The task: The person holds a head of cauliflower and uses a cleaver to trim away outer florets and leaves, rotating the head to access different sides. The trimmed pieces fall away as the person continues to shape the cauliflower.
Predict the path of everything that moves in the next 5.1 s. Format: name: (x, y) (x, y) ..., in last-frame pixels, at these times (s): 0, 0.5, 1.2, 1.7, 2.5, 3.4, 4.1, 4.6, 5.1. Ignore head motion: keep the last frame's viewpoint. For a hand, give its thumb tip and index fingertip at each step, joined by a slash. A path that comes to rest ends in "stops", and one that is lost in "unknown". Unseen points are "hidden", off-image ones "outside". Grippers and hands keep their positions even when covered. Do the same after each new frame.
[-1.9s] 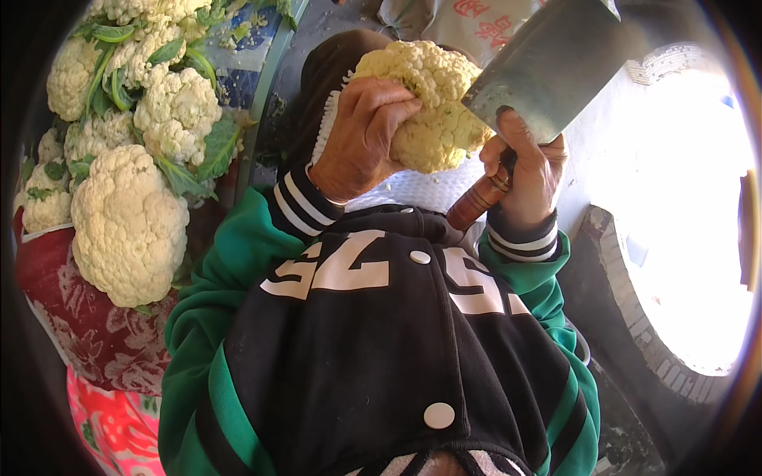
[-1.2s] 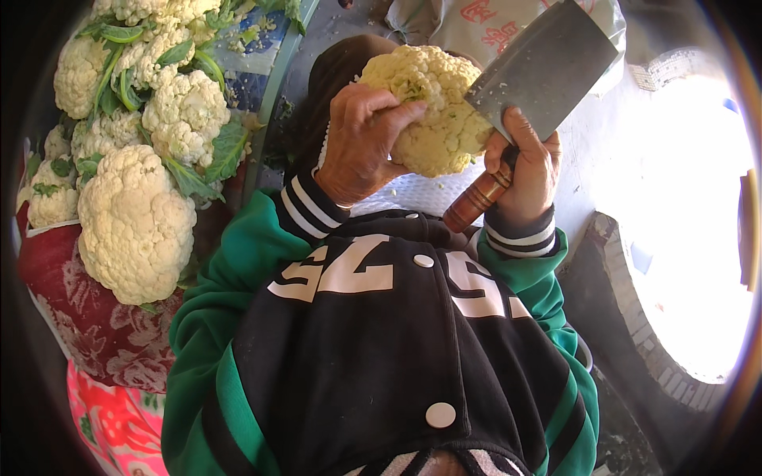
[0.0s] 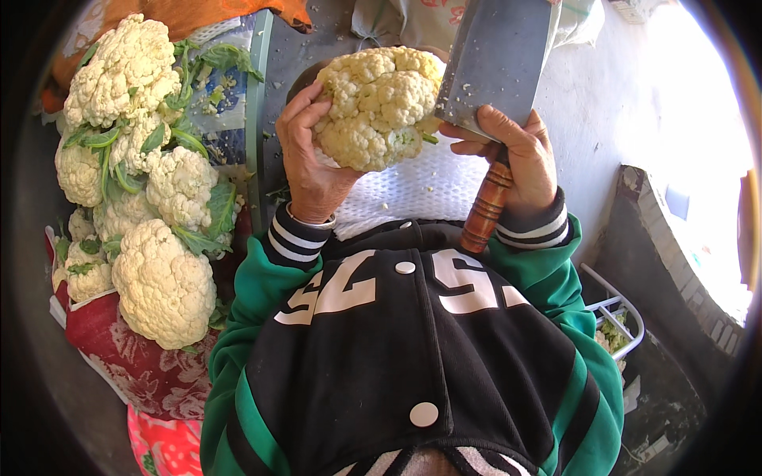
trimmed yellowish cauliflower head: (379, 107) (381, 111) (391, 114) (380, 117) (389, 119) (374, 147) (373, 152) (378, 132) (372, 126)
cleaver with wooden handle: (497, 93) (495, 96) (501, 94) (489, 82) (488, 85) (482, 135) (486, 115) (496, 93) (470, 103)
left hand: (384, 153)/(331, 102) (381, 157)/(343, 107) (386, 160)/(356, 113) (391, 166)/(313, 96) (377, 172)/(311, 101) (352, 196)/(330, 101) (386, 185)/(328, 95) (371, 136)/(324, 66) (357, 122)/(311, 71)
right hand: (483, 107)/(469, 90) (481, 114)/(471, 91) (490, 109)/(481, 96) (471, 97)/(471, 83) (489, 92)/(479, 93) (474, 155)/(466, 130) (477, 146)/(474, 131) (492, 121)/(489, 121) (473, 126)/(455, 106)

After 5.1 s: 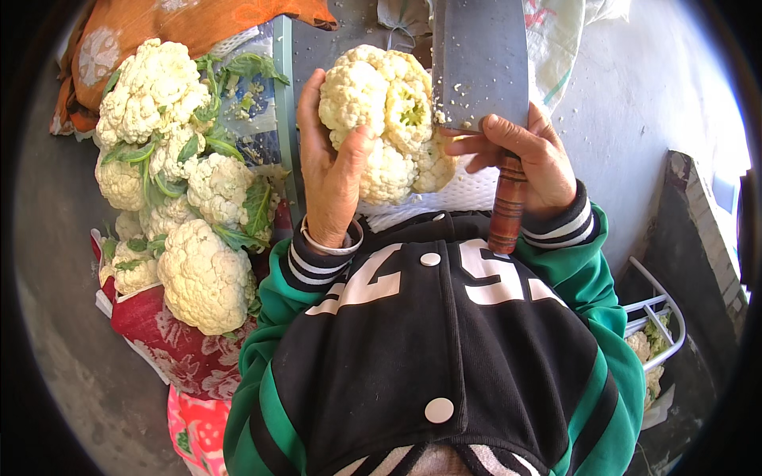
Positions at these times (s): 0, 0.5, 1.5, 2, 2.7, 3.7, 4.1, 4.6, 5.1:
trimmed yellowish cauliflower head: (386, 124) (388, 127) (391, 128) (394, 129) (395, 130) stops
cleaver with wooden handle: (486, 90) (487, 80) (486, 88) (487, 85) (465, 78) (444, 85) (449, 94) stops
left hand: (366, 123)/(322, 75) (378, 138)/(323, 76) (385, 138)/(325, 78) (389, 145)/(332, 78) (386, 143)/(335, 77) (377, 145)/(329, 81) (383, 144)/(327, 85) (391, 147)/(329, 86) (392, 142)/(327, 88)
right hand: (490, 116)/(472, 95) (490, 102)/(472, 82) (484, 112)/(472, 88) (485, 111)/(472, 83) (466, 103)/(450, 89) (449, 120)/(451, 129) (454, 128)/(464, 149) (455, 134)/(461, 153) (454, 130)/(456, 147)

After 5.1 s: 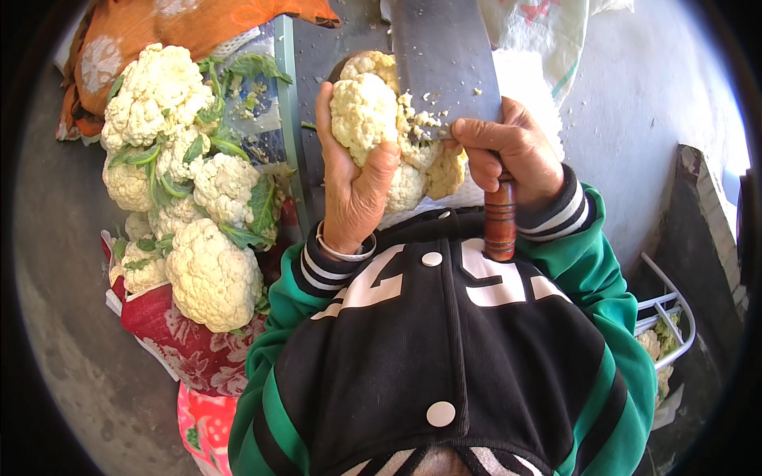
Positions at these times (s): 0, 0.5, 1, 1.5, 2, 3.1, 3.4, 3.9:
cleaver with wooden handle: (454, 90) (457, 86) (449, 77) (437, 73) (434, 76) (453, 63) (485, 83) (481, 92)
left hand: (391, 138)/(326, 85) (402, 142)/(331, 85) (395, 144)/(333, 83) (398, 148)/(337, 81) (401, 154)/(343, 81) (381, 131)/(323, 82) (375, 124)/(324, 73) (376, 126)/(327, 73)
right hand: (454, 124)/(457, 141) (454, 120)/(455, 135) (449, 111)/(460, 130) (441, 106)/(463, 124) (442, 107)/(459, 123) (451, 86)/(454, 103) (482, 112)/(478, 119) (480, 130)/(475, 126)

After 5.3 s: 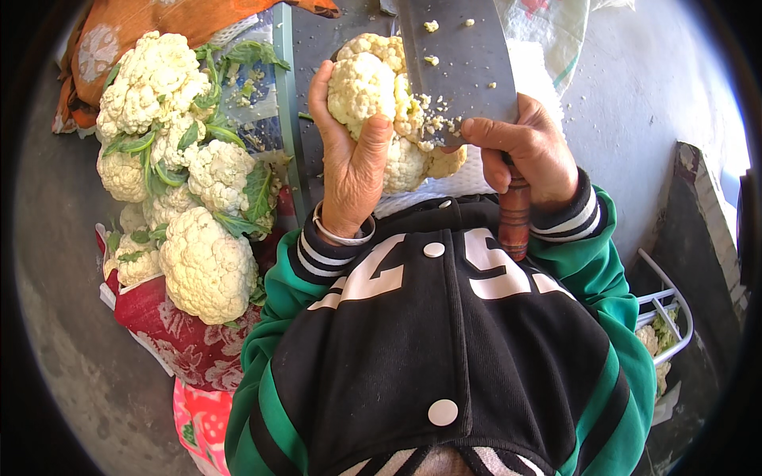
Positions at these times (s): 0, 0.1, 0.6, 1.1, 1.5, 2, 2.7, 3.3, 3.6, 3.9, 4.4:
cleaver with wooden handle: (467, 92) (468, 90) (461, 82) (459, 75) (447, 85) (573, 48) (471, 70) (476, 63) (474, 57) (467, 61) (463, 72)
left hand: (382, 115)/(326, 62) (386, 116)/(327, 63) (375, 109)/(323, 63) (373, 110)/(322, 64) (372, 109)/(324, 64) (356, 105)/(325, 62) (336, 101)/(336, 57) (357, 106)/(329, 58) (353, 108)/(328, 57) stops
right hand: (466, 128)/(457, 134) (465, 127)/(456, 132) (454, 119)/(448, 121) (447, 110)/(443, 108) (442, 121)/(439, 119) (555, 69)/(550, 74) (459, 112)/(455, 103) (469, 91)/(469, 96) (468, 85)/(470, 87) (455, 90)/(460, 89) (457, 99)/(464, 108)

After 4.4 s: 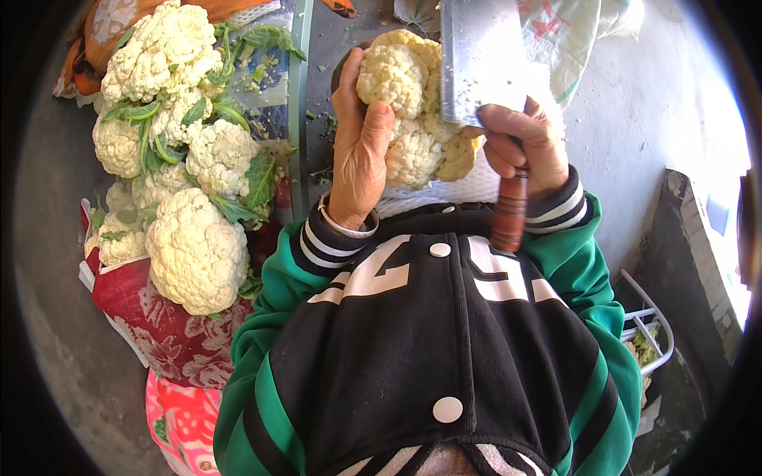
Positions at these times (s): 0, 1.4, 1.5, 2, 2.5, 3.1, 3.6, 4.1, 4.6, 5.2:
cleaver with wooden handle: (487, 81) (474, 84) (474, 85) (470, 86) (470, 86) (488, 84) (484, 90) (487, 84) (487, 87) (480, 88)
left hand: (378, 99)/(360, 52) (438, 142)/(366, 60) (438, 142)/(367, 59) (431, 137)/(367, 59) (429, 138)/(368, 63) (433, 130)/(367, 59) (443, 138)/(373, 60) (447, 136)/(378, 60) (448, 136)/(381, 61) (456, 140)/(385, 60)
right hand: (479, 105)/(484, 114) (467, 106)/(469, 123) (467, 105)/(469, 122) (467, 114)/(468, 119) (462, 110)/(470, 129) (474, 111)/(472, 114) (469, 121)/(466, 117) (474, 115)/(469, 108) stops

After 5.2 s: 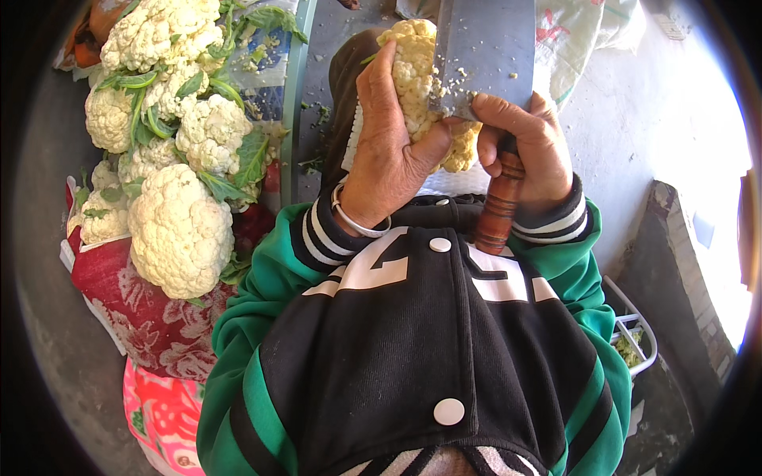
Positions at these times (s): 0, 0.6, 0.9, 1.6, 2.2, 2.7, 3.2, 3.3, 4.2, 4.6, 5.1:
trimmed yellowish cauliflower head: (429, 96) (428, 93) (431, 86) (434, 76) (434, 73) (435, 77) (437, 79) (437, 80) (442, 84) (443, 79) (445, 77)
cleaver with wooden handle: (486, 76) (505, 72) (523, 69) (552, 64) (558, 63) (558, 66) (558, 69) (558, 70) (551, 70) (554, 70) (566, 79)
left hand: (457, 125)/(394, 42) (467, 136)/(397, 43) (471, 143)/(403, 38) (479, 124)/(418, 34) (482, 121)/(428, 37) (484, 128)/(434, 42) (487, 133)/(438, 47) (487, 134)/(439, 47) (489, 140)/(456, 55) (495, 134)/(450, 40) (466, 107)/(429, 39)
right hand: (479, 100)/(472, 99) (493, 88)/(477, 82) (510, 85)/(505, 73) (515, 91)/(510, 77) (520, 93)/(518, 78) (523, 94)/(523, 82) (528, 94)/(527, 80) (529, 93)/(528, 79) (533, 96)/(528, 78) (535, 90)/(532, 67) (550, 90)/(549, 73)

